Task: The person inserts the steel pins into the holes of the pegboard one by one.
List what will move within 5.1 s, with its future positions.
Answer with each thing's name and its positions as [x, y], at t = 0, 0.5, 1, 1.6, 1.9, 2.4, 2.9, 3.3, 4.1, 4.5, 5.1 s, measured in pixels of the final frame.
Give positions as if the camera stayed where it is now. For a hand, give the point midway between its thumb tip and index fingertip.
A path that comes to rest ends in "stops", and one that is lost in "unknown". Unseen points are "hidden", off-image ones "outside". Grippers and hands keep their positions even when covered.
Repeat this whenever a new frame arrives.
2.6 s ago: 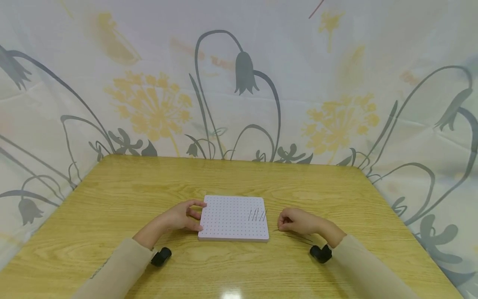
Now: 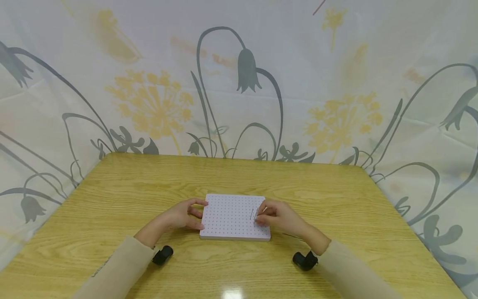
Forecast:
right hand: [259, 218] [257, 217] [256, 217] [254, 219] [255, 218] [263, 220] [274, 220] [282, 220] [297, 224] [299, 228] [299, 229]

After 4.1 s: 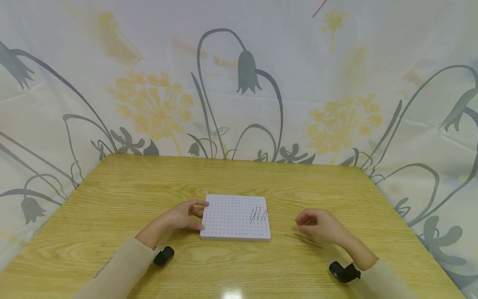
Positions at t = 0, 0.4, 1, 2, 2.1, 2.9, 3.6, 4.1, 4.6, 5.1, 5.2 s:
thin steel pin: [303, 234] [303, 234] [302, 233] [294, 215] [291, 215] [278, 213] [266, 213] [261, 214] stops
right hand: [297, 225] [299, 229] [299, 230] [293, 218] [290, 218] [276, 215] [265, 216] [260, 216] stops

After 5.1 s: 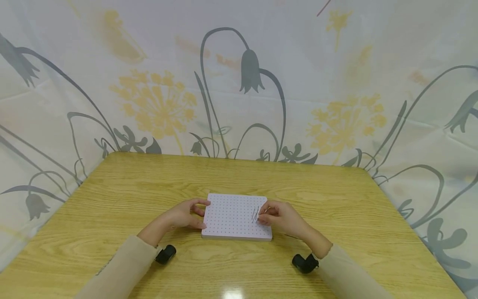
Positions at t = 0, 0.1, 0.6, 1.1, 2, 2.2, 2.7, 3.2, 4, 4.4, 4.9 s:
thin steel pin: [304, 238] [304, 238] [304, 238] [304, 238] [304, 238] [304, 238] [304, 238] [304, 238] [303, 239] [301, 231] [296, 219]
right hand: [261, 217] [260, 218] [260, 219] [267, 219] [286, 225] [290, 227] [295, 232] [300, 236] [300, 236] [301, 228] [296, 219]

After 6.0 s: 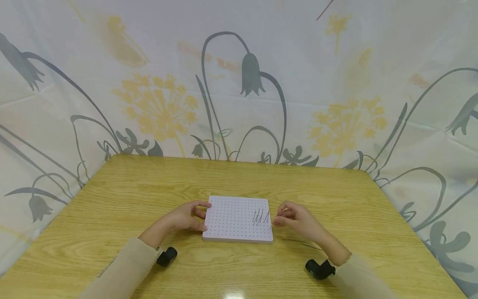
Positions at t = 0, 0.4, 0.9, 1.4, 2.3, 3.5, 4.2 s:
thin steel pin: [279, 217] [270, 217] [265, 217] [264, 218] stops
right hand: [277, 218] [270, 220] [266, 220] [263, 223] [271, 221] [290, 237] [293, 240]

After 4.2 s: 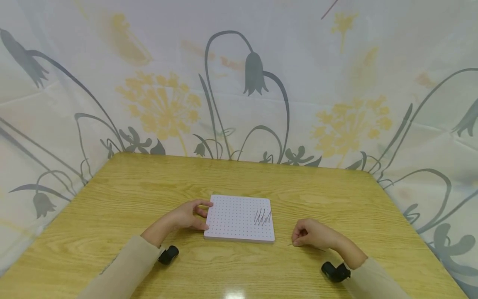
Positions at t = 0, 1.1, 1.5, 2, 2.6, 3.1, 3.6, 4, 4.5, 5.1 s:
thin steel pin: [294, 243] [284, 218] [275, 217] [271, 217] [270, 218] stops
right hand: [295, 241] [283, 221] [275, 220] [271, 218] [269, 221] [273, 223] [285, 225] [296, 229] [303, 238] [307, 244]

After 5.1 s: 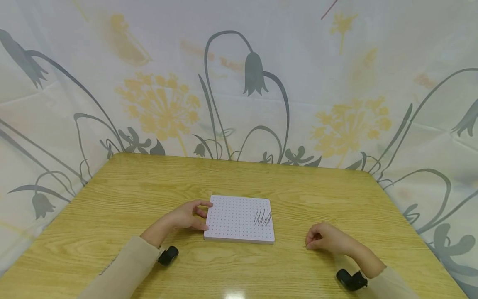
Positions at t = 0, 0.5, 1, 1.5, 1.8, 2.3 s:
thin steel pin: [309, 247] [305, 233] [297, 222] [286, 218] [280, 218] hidden
right hand: [307, 245] [304, 232] [296, 224] [286, 220] [280, 219] unknown

